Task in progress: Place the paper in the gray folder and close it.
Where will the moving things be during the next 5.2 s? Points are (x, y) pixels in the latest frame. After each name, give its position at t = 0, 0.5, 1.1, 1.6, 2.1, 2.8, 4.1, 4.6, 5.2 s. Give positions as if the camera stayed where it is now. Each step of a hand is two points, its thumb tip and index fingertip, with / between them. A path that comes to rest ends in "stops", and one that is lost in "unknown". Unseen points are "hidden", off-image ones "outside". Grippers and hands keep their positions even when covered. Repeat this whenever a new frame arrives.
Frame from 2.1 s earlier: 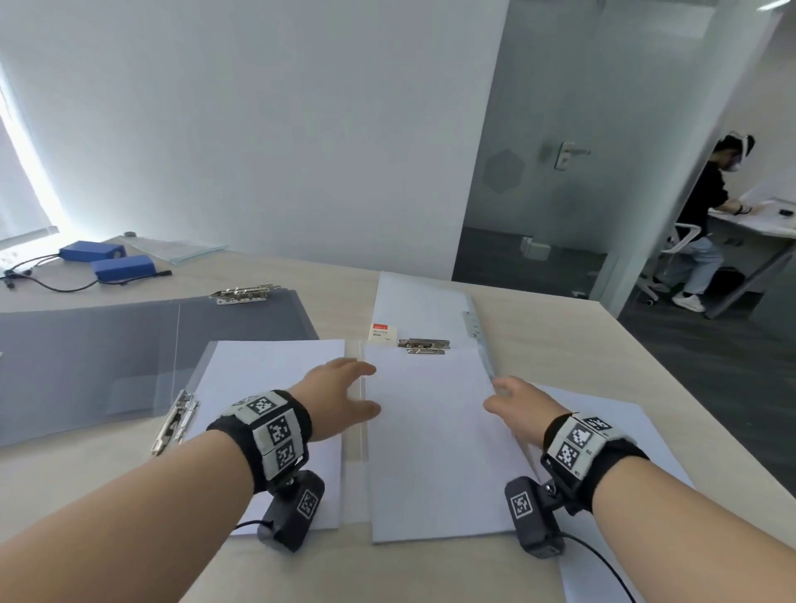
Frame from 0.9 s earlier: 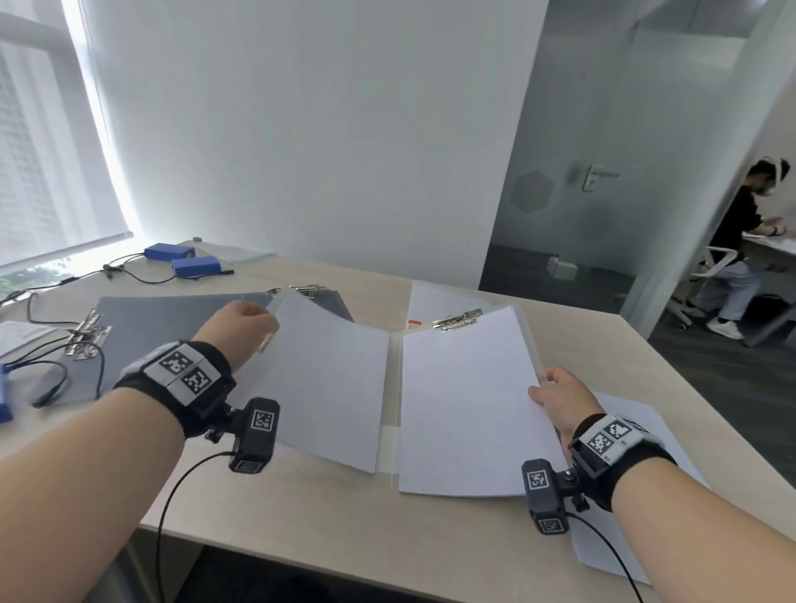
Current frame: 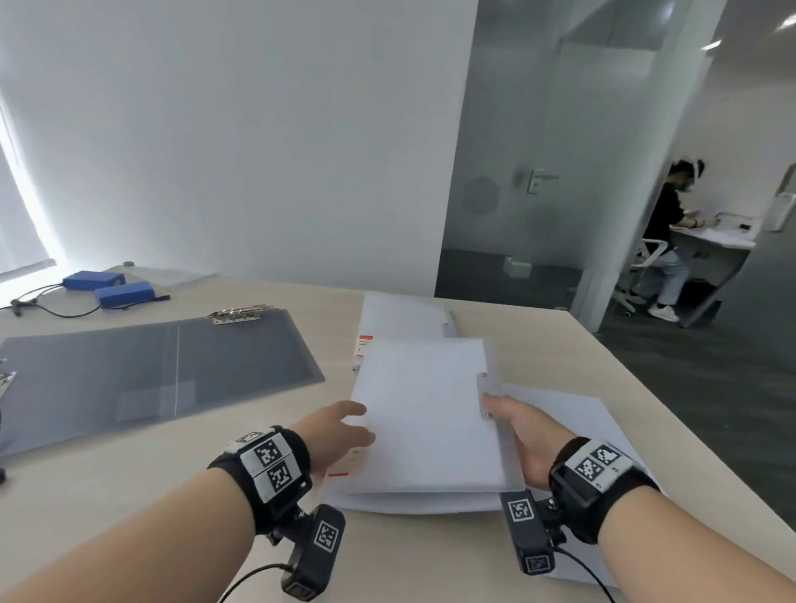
translucent white folder: (429, 416) (420, 367) (404, 317) (355, 305) stops
bunch of white paper sheets: (578, 435) (578, 435) (578, 435) (578, 435) (578, 435) (563, 487) (586, 459) (469, 393) (411, 375)
left hand: (373, 431)/(368, 406) (356, 392)/(360, 393) (365, 325)/(363, 330) (360, 337)/(351, 329) (485, 420)/(496, 409) (526, 459)/(504, 418) (527, 421)/(532, 425) (403, 366)/(423, 356) (369, 402)/(372, 388)
right hand: (484, 395)/(468, 403) (469, 371)/(463, 365) (452, 352)/(453, 354) (483, 361)/(479, 364) (639, 438)/(629, 437) (651, 478)/(648, 474) (693, 482)/(672, 450) (520, 412)/(505, 400) (440, 409)/(430, 391)

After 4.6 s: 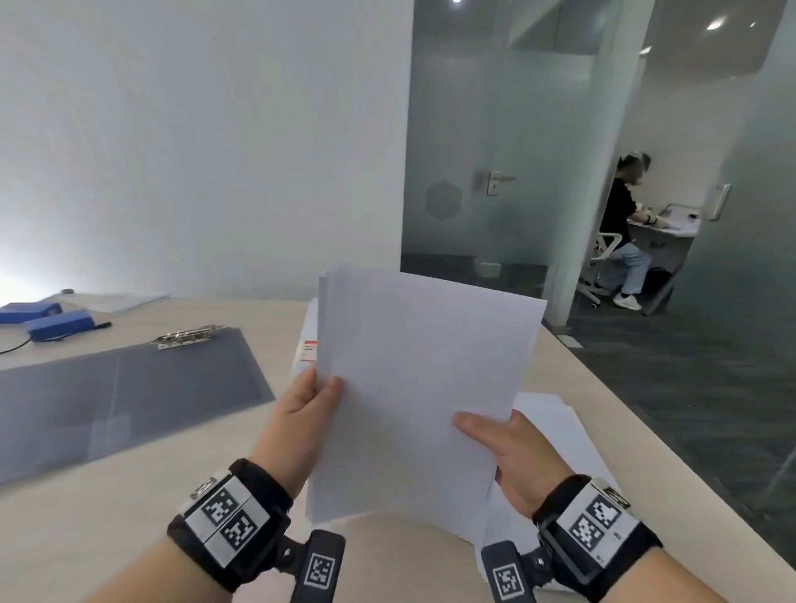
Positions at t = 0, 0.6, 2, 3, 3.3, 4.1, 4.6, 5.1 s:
bunch of white paper sheets: (417, 400) (334, 387) (336, 398) (381, 360) (391, 369) (202, 434) (193, 442) (188, 450)
gray folder with metal clips: (124, 398) (124, 398) (86, 395) (195, 429) (187, 442) (29, 439) stops
left hand: (337, 380)/(356, 368) (297, 422)/(305, 406) (164, 438)/(132, 419) (310, 428)/(310, 434) (348, 460)/(331, 464) (82, 484)/(85, 461) (89, 463)/(93, 450) (89, 464)/(95, 451)
right hand: (455, 418)/(444, 406) (367, 423)/(368, 403) (359, 426)/(353, 425) (417, 393)/(403, 374) (429, 394)/(416, 383) (254, 437)/(246, 438) (246, 444)/(241, 446) (240, 446)/(235, 448)

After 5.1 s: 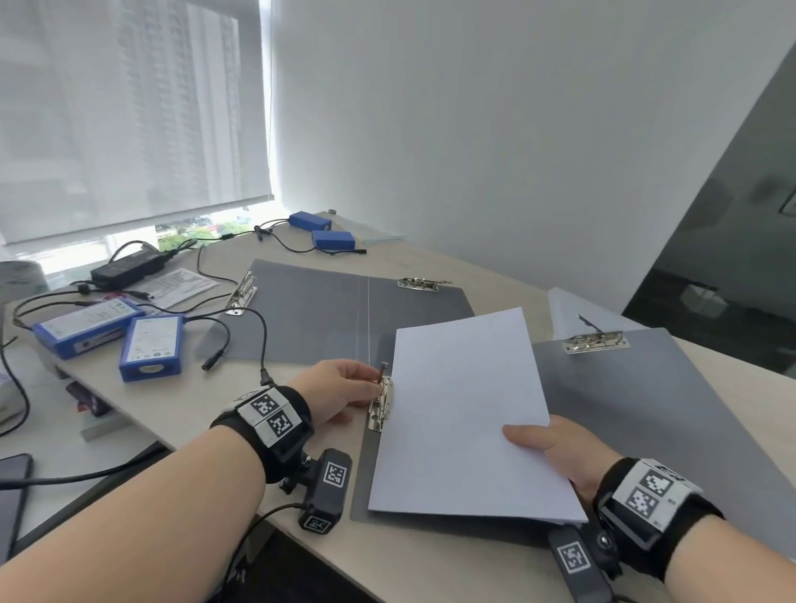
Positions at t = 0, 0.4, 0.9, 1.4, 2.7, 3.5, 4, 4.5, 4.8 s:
bunch of white paper sheets: (464, 416) (460, 420) (457, 433) (453, 431) stops
left hand: (379, 387)/(381, 376) (381, 389)/(380, 378) (377, 388)/(379, 378) (379, 388)/(381, 379) (367, 385)/(378, 380) (366, 385)/(378, 380) (367, 383)/(378, 379) (374, 365)/(379, 376) (384, 360)/(381, 379)
right hand: (507, 434)/(494, 430) (496, 441)/(489, 436) (529, 439)/(520, 437) (532, 438)/(525, 443) (531, 431)/(532, 443) (535, 426)/(527, 435) (541, 427)/(525, 429) stops

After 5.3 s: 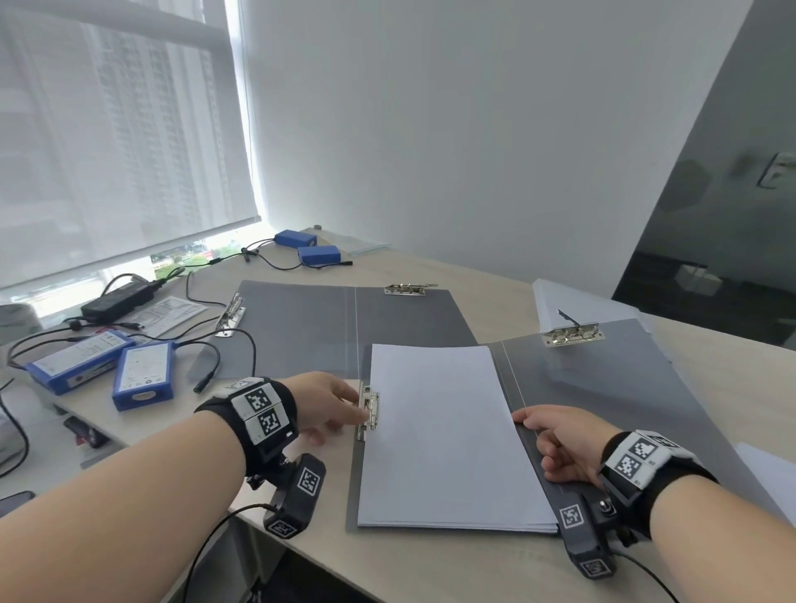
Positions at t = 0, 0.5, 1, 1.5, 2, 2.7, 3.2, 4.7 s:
bunch of white paper sheets: (771, 479) (771, 479) (771, 479) (771, 479) (771, 479) outside outside outside
left hand: (367, 416)/(362, 406) (366, 436)/(358, 400) (370, 421)/(358, 385) (585, 467)/(591, 471) outside outside outside outside
right hand: (531, 423)/(513, 423) (532, 423)/(514, 423) (539, 417)/(524, 416) (712, 480)/(687, 480) outside outside outside outside

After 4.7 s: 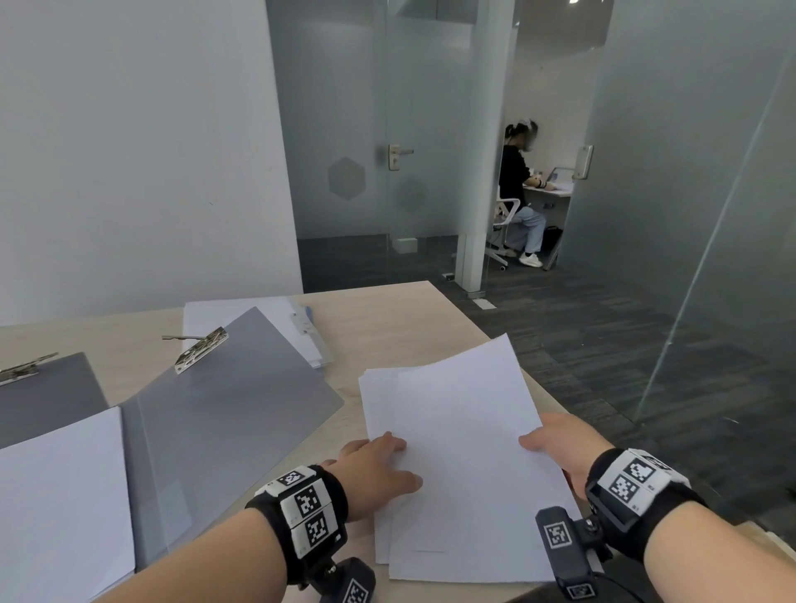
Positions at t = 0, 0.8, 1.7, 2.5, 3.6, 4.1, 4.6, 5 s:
gray folder with metal clips: (152, 479) (152, 479) (152, 479) (152, 479) (127, 462) (74, 552) (80, 586) (80, 586)
bunch of white paper sheets: (470, 460) (484, 373) (484, 379) (488, 378) (418, 337) (326, 353) (297, 412) (194, 443)
left hand: (422, 478)/(406, 441) (410, 396)/(424, 381) (415, 295)/(409, 277) (436, 341)/(435, 330) (248, 489)/(282, 404) outside/(265, 519) (124, 511)/(131, 525) (121, 462)/(140, 426)
right hand: (525, 444)/(514, 438) (525, 390)/(518, 379) (548, 393)/(522, 372) (520, 404)/(515, 394) (444, 360)/(439, 359) (356, 367)/(355, 369) (337, 414)/(334, 414) (267, 450)/(265, 442)

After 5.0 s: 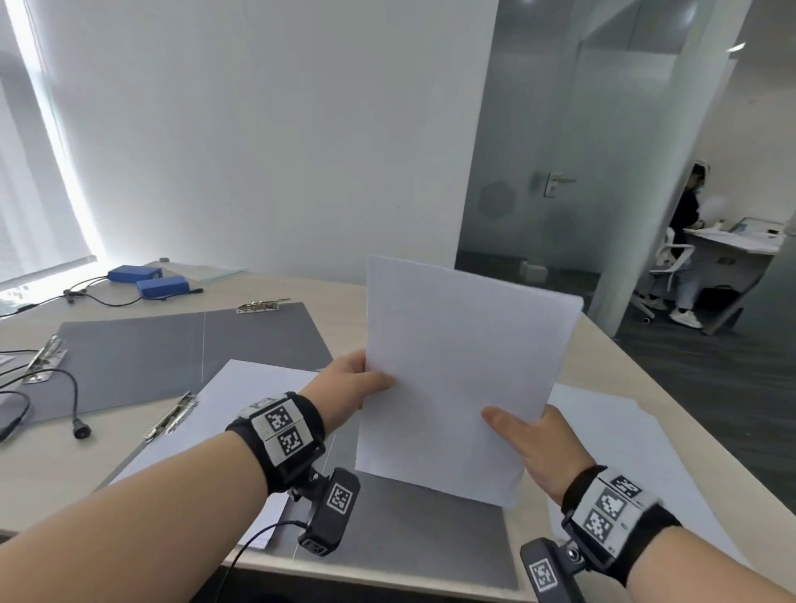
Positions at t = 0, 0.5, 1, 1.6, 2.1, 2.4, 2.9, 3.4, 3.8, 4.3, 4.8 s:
bunch of white paper sheets: (458, 379) (433, 462) (401, 487) (394, 483) (392, 480) (390, 476) (392, 474) (396, 470) (401, 469) stops
left hand: (394, 379)/(398, 360) (372, 441)/(380, 437) (348, 415)/(352, 419) (340, 420)/(342, 423) (341, 420)/(343, 429) (338, 420)/(340, 425) (338, 420)/(337, 423) (344, 408)/(342, 418) (355, 389)/(352, 399) (349, 386)/(354, 383) (350, 390)/(354, 386)
right hand: (488, 406)/(484, 400) (505, 424)/(498, 423) (472, 455)/(469, 452) (427, 372)/(408, 344) (461, 371)/(469, 386) (466, 394)/(469, 404) (462, 402)/(471, 417) (470, 415)/(477, 418) (474, 411)/(476, 416) (472, 386)/(472, 394) (471, 385)/(467, 389)

